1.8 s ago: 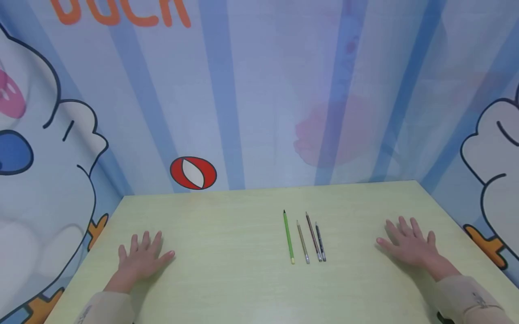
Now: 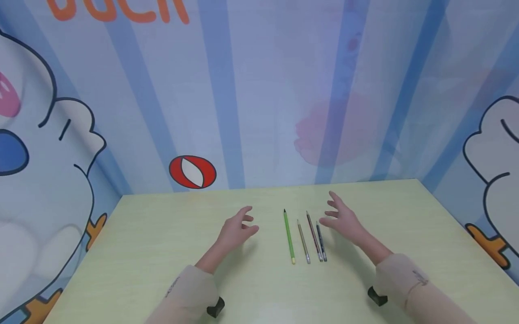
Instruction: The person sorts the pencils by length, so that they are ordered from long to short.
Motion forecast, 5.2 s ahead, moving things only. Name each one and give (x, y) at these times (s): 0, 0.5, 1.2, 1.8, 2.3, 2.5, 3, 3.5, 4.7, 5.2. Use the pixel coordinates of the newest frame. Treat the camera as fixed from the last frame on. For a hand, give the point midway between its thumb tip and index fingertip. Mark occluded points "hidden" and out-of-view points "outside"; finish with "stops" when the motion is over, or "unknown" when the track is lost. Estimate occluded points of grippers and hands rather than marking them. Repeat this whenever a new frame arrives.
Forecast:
green pencil: (289, 236) (289, 236) (289, 237) (290, 236) (290, 236) (290, 236) (288, 232) (280, 223) (275, 246) (257, 246)
dark red striped pencil: (314, 236) (314, 236) (312, 236) (310, 236) (309, 236) (309, 236) (310, 229) (305, 223) (282, 247) (278, 251)
left hand: (255, 212) (275, 221) (287, 229) (289, 231) (288, 232) (288, 231) (284, 227) (279, 223) (276, 244) (258, 244)
right hand: (319, 201) (310, 213) (304, 221) (301, 225) (302, 225) (302, 225) (304, 218) (299, 213) (278, 235) (275, 238)

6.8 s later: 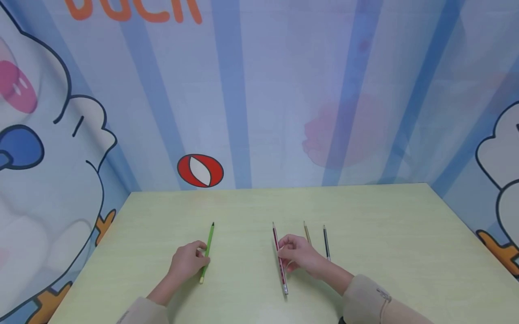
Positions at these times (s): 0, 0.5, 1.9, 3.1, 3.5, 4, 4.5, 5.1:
dark red striped pencil: (280, 257) (276, 258) (233, 247) (230, 252) (226, 256) (221, 255) stops
right hand: (276, 245) (272, 245) (233, 234) (230, 239) (227, 242) (224, 240) (224, 241) (233, 243)

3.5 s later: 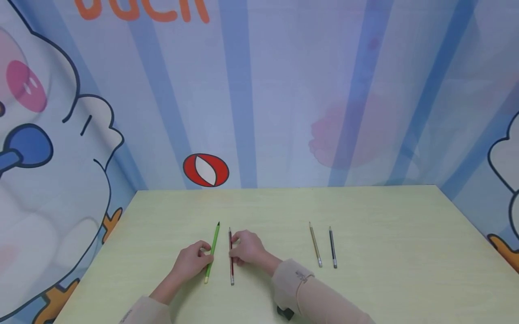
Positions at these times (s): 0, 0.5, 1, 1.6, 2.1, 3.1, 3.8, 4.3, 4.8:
left hand: (215, 246) (215, 246) (216, 246) (215, 245) (216, 243) (272, 220) (303, 226) (312, 232) (314, 236)
right hand: (232, 242) (229, 240) (229, 240) (238, 243) (265, 245) (309, 228) (323, 225) (324, 229) (324, 229)

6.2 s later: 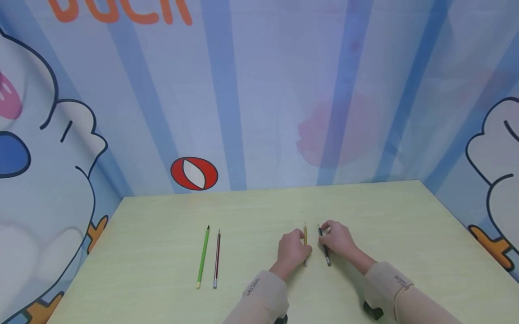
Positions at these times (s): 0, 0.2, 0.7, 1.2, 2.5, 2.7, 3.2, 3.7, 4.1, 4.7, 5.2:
yellow pencil: (306, 244) (305, 244) (305, 245) (306, 245) (305, 245) (305, 244) (303, 238) (302, 237) (301, 244) (280, 251) (244, 245)
short dark blue pencil: (324, 245) (324, 245) (324, 245) (324, 244) (324, 244) (325, 244) (318, 239) (311, 239) (308, 246) (304, 253) (305, 255)
left hand: (302, 237) (302, 237) (302, 239) (303, 239) (303, 238) (303, 237) (301, 232) (299, 232) (298, 238) (279, 243) (245, 238)
right hand: (316, 229) (316, 229) (316, 229) (316, 229) (317, 228) (317, 228) (311, 223) (306, 225) (302, 232) (298, 238) (298, 240)

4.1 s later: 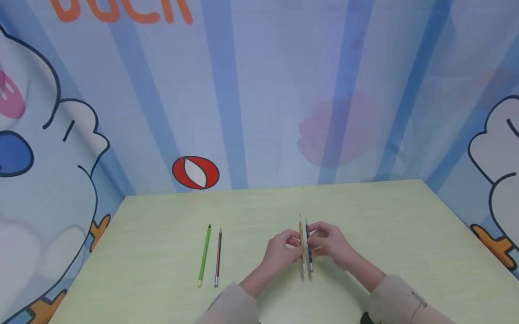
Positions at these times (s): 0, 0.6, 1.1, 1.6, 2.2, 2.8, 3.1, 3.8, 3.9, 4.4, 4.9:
yellow pencil: (302, 243) (281, 250) (245, 244) (231, 251) (231, 255) stops
short dark blue pencil: (309, 245) (305, 252) (306, 254) (307, 255) (308, 254) (305, 255) (300, 253) (266, 243) (260, 244) (245, 250) (243, 254)
left hand: (299, 237) (280, 242) (246, 236) (234, 243) (233, 245) stops
right hand: (303, 231) (299, 237) (300, 239) (301, 238) (301, 238) (299, 238) (294, 236) (264, 228) (258, 229) (243, 234) (241, 239)

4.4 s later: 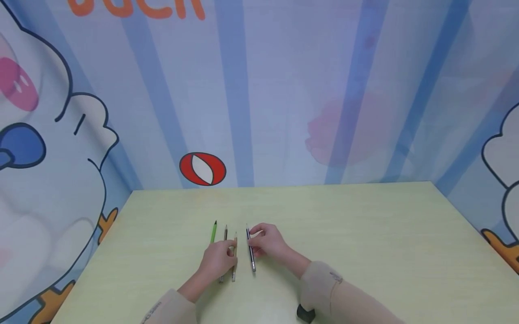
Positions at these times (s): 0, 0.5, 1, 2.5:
short dark blue pencil: (251, 248) (249, 252) (249, 254) (245, 257)

